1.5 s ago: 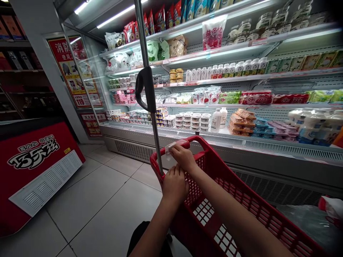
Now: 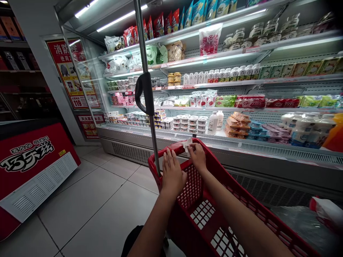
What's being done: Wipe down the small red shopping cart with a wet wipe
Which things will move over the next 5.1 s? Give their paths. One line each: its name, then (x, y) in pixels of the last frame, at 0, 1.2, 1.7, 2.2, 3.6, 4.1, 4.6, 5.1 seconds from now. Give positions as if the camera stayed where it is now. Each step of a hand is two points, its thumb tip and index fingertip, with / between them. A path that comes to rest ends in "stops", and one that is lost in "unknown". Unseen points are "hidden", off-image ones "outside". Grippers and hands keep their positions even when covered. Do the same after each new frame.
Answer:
small red shopping cart: (212, 203) (210, 199) (209, 198) (210, 197) (217, 214) (216, 220) (217, 217) (212, 210)
white wet wipe: (188, 145) (178, 153) (184, 147) (183, 147) (177, 165) (167, 168) (187, 155) (175, 159)
left hand: (179, 171)/(173, 151) (170, 163)/(172, 148) (171, 164)/(173, 149) (171, 163)/(174, 148) (171, 193)/(180, 173) (169, 193)/(175, 174) (166, 187)/(169, 174) (165, 175)/(164, 160)
right hand: (189, 146)/(189, 147) (179, 154)/(177, 154) (185, 149)/(184, 149) (184, 150)/(182, 150) (183, 169)/(177, 169) (173, 180)/(166, 179) (192, 155)/(188, 154) (180, 161)/(175, 159)

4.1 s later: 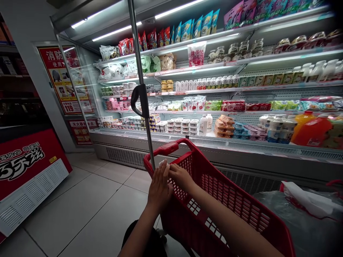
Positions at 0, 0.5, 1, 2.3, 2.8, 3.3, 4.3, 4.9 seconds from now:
small red shopping cart: (204, 198) (204, 196) (201, 194) (198, 190) (198, 191) (198, 191) (201, 202) (201, 198)
white wet wipe: (163, 164) (181, 152) (170, 156) (161, 149) (165, 159) (164, 161) (165, 162) (184, 152)
left hand: (166, 183)/(170, 165) (163, 178)/(165, 166) (162, 169)/(161, 156) (156, 156)/(159, 153) (157, 155)/(160, 150) (154, 156)/(160, 150) (162, 183)/(163, 167) (174, 184)/(170, 168)
right hand: (168, 174)/(162, 173) (184, 152)/(181, 151) (174, 157)/(170, 156) (163, 153)/(161, 150) (167, 160)/(163, 162) (166, 162)/(161, 164) (178, 166)/(170, 164) (190, 158)/(182, 154)

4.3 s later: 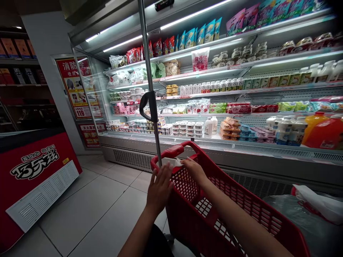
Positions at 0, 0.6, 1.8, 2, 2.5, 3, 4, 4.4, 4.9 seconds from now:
small red shopping cart: (210, 200) (210, 197) (210, 194) (210, 194) (214, 192) (212, 199) (213, 197) (216, 196) (209, 187)
white wet wipe: (173, 163) (191, 154) (192, 154) (196, 152) (192, 166) (185, 187) (198, 196) (242, 220) (221, 198)
left hand: (171, 182)/(172, 167) (182, 184)/(178, 168) (182, 184)/(179, 168) (182, 182)/(179, 167) (182, 180)/(183, 162) (190, 196)/(183, 164) (195, 203)/(199, 183) (206, 211)/(211, 186) (208, 208)/(209, 185)
right hand: (186, 167)/(178, 164) (197, 159)/(188, 155) (200, 158)/(191, 154) (201, 158)/(193, 153) (180, 183)/(172, 178) (187, 187)/(179, 182) (210, 218)/(197, 200) (266, 251)/(249, 227) (232, 219)/(221, 201)

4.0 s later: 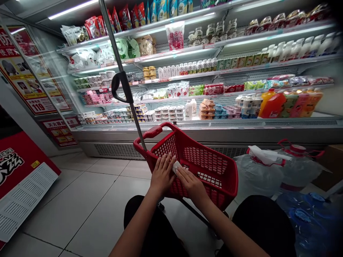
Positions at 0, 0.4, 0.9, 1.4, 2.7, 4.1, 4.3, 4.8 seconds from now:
small red shopping cart: (188, 166) (190, 164) (186, 159) (182, 159) (179, 158) (176, 156) stops
white wet wipe: (176, 167) (207, 176) (194, 165) (194, 165) (212, 173) (207, 173) (213, 167) (200, 177)
left hand: (175, 173)/(176, 157) (184, 177)/(185, 158) (185, 175)/(185, 157) (180, 175)/(183, 160) (174, 168)/(176, 156) (191, 174)/(190, 162) (194, 174)/(192, 161) (185, 173)/(184, 162)
right hand: (186, 181)/(175, 170) (222, 191)/(211, 179) (202, 178)/(194, 167) (202, 176)/(195, 165) (225, 180)/(214, 170) (217, 175)/(206, 168) (222, 168)/(211, 162) (207, 186)/(200, 175)

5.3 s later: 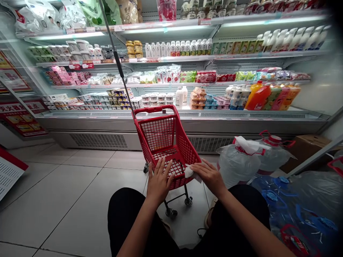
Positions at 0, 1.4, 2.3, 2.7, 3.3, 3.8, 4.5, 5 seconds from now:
small red shopping cart: (166, 147) (165, 147) (166, 147) (169, 152) (178, 157) (181, 154) (182, 155) (181, 152)
white wet wipe: (190, 172) (184, 173) (195, 164) (197, 175) (195, 162) (189, 168) (185, 169) (173, 180)
left hand: (173, 174)/(172, 161) (177, 178)/(176, 167) (181, 177)/(182, 176) (183, 194)/(182, 187) (167, 187)/(171, 177) (189, 189)/(178, 167) (180, 183)/(171, 163) (175, 185)/(170, 164)
right hand: (197, 171)/(189, 168) (194, 182)/(185, 176) (204, 167)/(195, 164) (206, 180)/(197, 177) (202, 166)/(194, 164) (201, 171)/(192, 167) (196, 173)/(187, 168) (177, 190)/(167, 188)

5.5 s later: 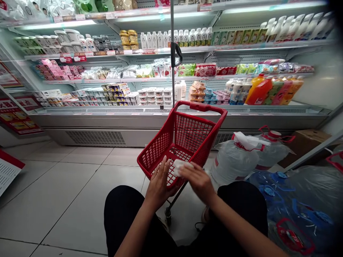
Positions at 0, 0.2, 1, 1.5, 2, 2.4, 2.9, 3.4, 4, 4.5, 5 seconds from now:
small red shopping cart: (178, 148) (179, 148) (177, 148) (173, 148) (172, 148) (172, 149) (171, 150) (173, 150) (173, 150) (172, 149) (170, 147)
white wet wipe: (180, 167) (171, 182) (184, 158) (170, 176) (183, 151) (189, 147) (184, 152) (196, 144) (183, 155) (188, 148) (165, 175)
left hand: (174, 183)/(169, 161) (173, 184)/(169, 161) (173, 185)/(168, 161) (174, 183)/(167, 160) (169, 176)/(166, 158) (176, 178)/(174, 161) (171, 180)/(173, 164) (171, 181)/(175, 164) (175, 179)/(174, 161) (167, 181)/(163, 164) (168, 178)/(159, 162)
right hand: (189, 175)/(177, 172) (179, 190)/(169, 188) (194, 161)/(185, 159) (179, 180)/(170, 179) (191, 156)/(182, 153) (198, 150)/(188, 147) (195, 154)/(185, 151) (206, 147)/(196, 144) (191, 162)/(181, 157) (195, 153)/(186, 149) (175, 179)/(164, 176)

